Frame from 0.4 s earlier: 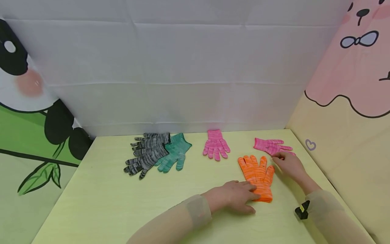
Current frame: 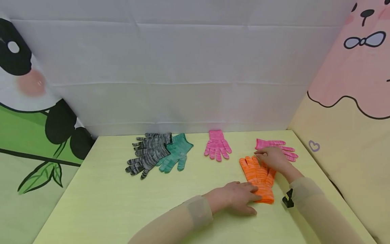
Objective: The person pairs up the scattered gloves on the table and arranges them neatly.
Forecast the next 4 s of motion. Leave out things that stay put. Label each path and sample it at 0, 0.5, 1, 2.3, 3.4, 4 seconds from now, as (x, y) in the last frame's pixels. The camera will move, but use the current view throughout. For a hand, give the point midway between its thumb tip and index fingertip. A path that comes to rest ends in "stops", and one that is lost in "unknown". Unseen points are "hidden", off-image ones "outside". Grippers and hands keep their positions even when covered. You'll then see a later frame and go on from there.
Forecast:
right hand: (250, 154) (250, 156) (253, 151) (258, 191) stops

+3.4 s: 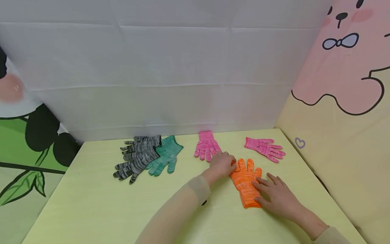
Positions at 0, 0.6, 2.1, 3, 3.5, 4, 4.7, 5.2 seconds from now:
left hand: (230, 164) (229, 158) (223, 162) (230, 185) (235, 194) (237, 204) unknown
right hand: (248, 190) (247, 190) (248, 190) (248, 190) (249, 187) (252, 185) (245, 174) (247, 177)

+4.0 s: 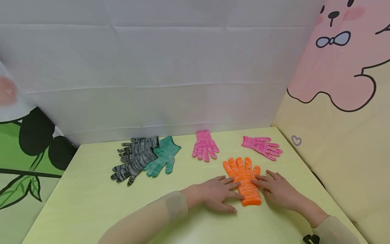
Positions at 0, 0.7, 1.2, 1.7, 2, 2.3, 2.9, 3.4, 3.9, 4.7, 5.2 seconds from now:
orange knit gloves: (245, 180) (244, 180) (244, 180) (246, 180) (246, 180) (249, 178) (256, 174) stops
right hand: (250, 184) (243, 173) (245, 175) (247, 186) (249, 185) (251, 182) (258, 178) (259, 177) (259, 176) (266, 161) (260, 153)

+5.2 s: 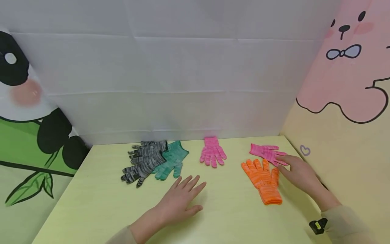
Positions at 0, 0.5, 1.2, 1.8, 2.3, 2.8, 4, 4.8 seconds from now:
pink knit glove: (268, 153) (266, 151) (260, 148) (254, 147) (254, 147) (257, 145) (255, 142) (250, 137)
left hand: (199, 193) (207, 202) unknown
right hand: (268, 161) (258, 155) (253, 152) (251, 150) (262, 158) (259, 149) (255, 139) (250, 132)

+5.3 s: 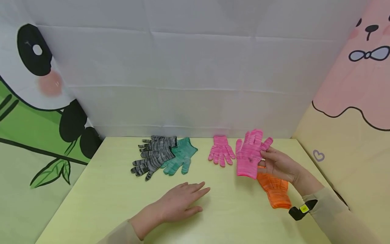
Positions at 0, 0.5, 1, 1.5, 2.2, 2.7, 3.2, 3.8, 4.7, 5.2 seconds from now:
pink knit glove: (250, 154) (238, 183) (239, 187) stops
pink knit glove: (221, 150) (221, 150) (221, 150) (221, 150) (221, 150) (221, 150) (222, 149) (215, 156) (207, 176) (207, 182)
right hand: (250, 149) (237, 175) (241, 175) (248, 176) (240, 192) stops

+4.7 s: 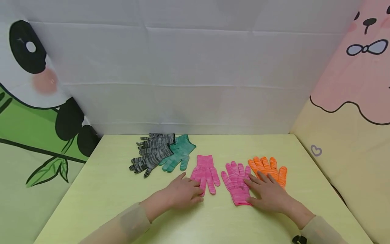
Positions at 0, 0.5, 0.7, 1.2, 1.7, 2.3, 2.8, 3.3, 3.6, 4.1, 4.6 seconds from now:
pink knit glove: (205, 173) (205, 178) (205, 178) (203, 181) (202, 182) (202, 182) (201, 174) (211, 161) (208, 183) (202, 187) (203, 186)
left hand: (198, 195) (198, 191) (203, 185) (197, 183) (193, 174) (196, 173) (197, 165) (205, 158) (201, 181) (194, 195) (205, 208)

